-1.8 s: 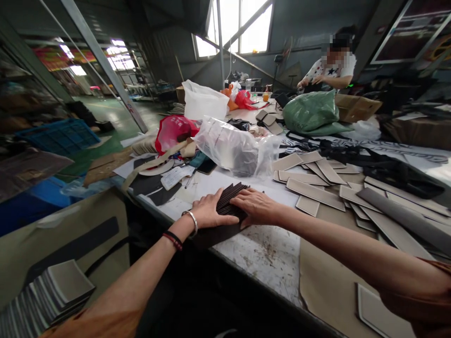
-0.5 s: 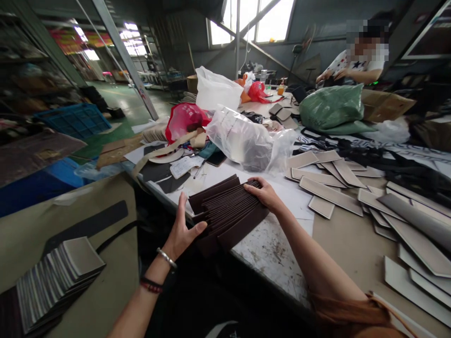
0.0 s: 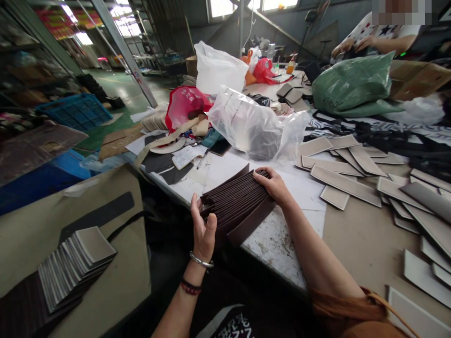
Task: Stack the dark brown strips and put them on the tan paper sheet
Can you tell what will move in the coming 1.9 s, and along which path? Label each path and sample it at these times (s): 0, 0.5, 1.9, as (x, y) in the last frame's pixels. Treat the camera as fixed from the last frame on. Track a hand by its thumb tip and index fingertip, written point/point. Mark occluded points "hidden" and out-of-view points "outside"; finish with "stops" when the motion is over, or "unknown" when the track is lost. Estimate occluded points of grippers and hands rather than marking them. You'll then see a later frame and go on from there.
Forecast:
stack of dark brown strips: (236, 205) (246, 199) (247, 203)
left hand: (210, 215)/(195, 195) (231, 210)/(218, 194) (247, 228)/(220, 193)
right hand: (255, 175)/(255, 173) (267, 167)/(259, 168) (262, 185)/(262, 182)

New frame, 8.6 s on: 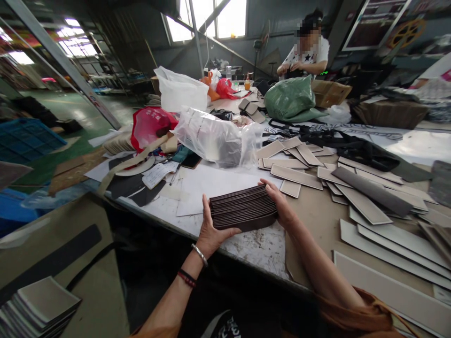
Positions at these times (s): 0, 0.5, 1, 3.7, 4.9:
left hand: (239, 228)/(201, 196) (237, 229)/(204, 194) (234, 235)/(215, 196) (242, 222)/(240, 194) (249, 235)/(240, 197)
right hand: (267, 186)/(260, 180) (265, 188)/(258, 188) (266, 193)/(260, 187) (258, 198)/(257, 189) (283, 230)/(278, 215)

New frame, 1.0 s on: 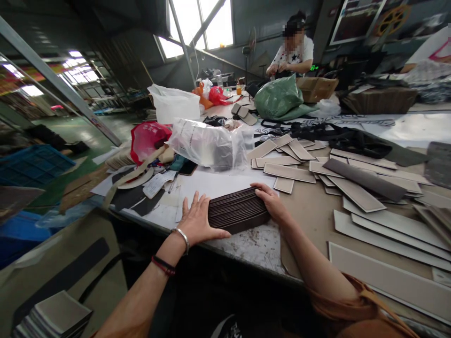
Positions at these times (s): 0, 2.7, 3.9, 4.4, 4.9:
left hand: (229, 235)/(210, 199) (235, 222)/(233, 195) (243, 234)/(233, 198) unknown
right hand: (256, 191)/(251, 187) (250, 198)/(248, 189) (274, 226)/(268, 212) unknown

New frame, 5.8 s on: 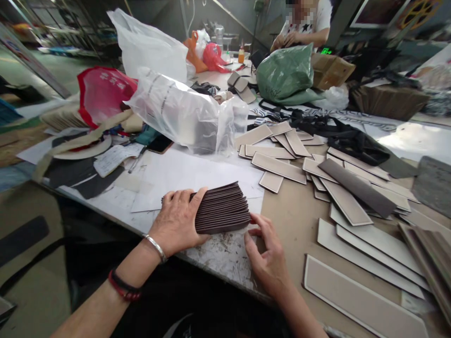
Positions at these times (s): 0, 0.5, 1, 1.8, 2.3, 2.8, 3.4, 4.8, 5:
right hand: (250, 236)/(249, 214) (252, 239)/(250, 218) (252, 239)/(250, 222) (259, 218)/(251, 202) (258, 217)/(250, 201) (258, 218)/(248, 202) (257, 218)/(248, 204) (257, 219)/(248, 211) (257, 213)/(249, 210)

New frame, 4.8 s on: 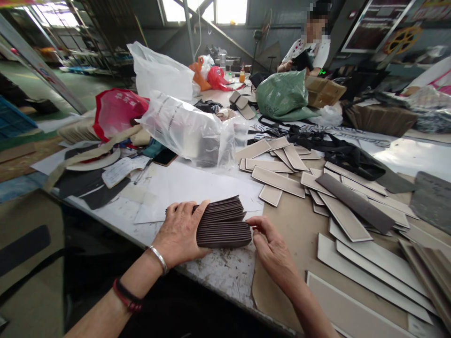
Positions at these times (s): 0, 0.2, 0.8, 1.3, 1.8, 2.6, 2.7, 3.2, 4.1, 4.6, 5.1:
right hand: (257, 233)/(248, 225) (256, 226)/(248, 223) (253, 220)/(246, 208) (253, 220)/(243, 207) (253, 220)/(243, 208) (253, 220)/(244, 212) (253, 220)/(244, 212) (253, 219)/(244, 213) (251, 216)/(244, 201) (250, 218)/(240, 201) (249, 215)/(240, 204)

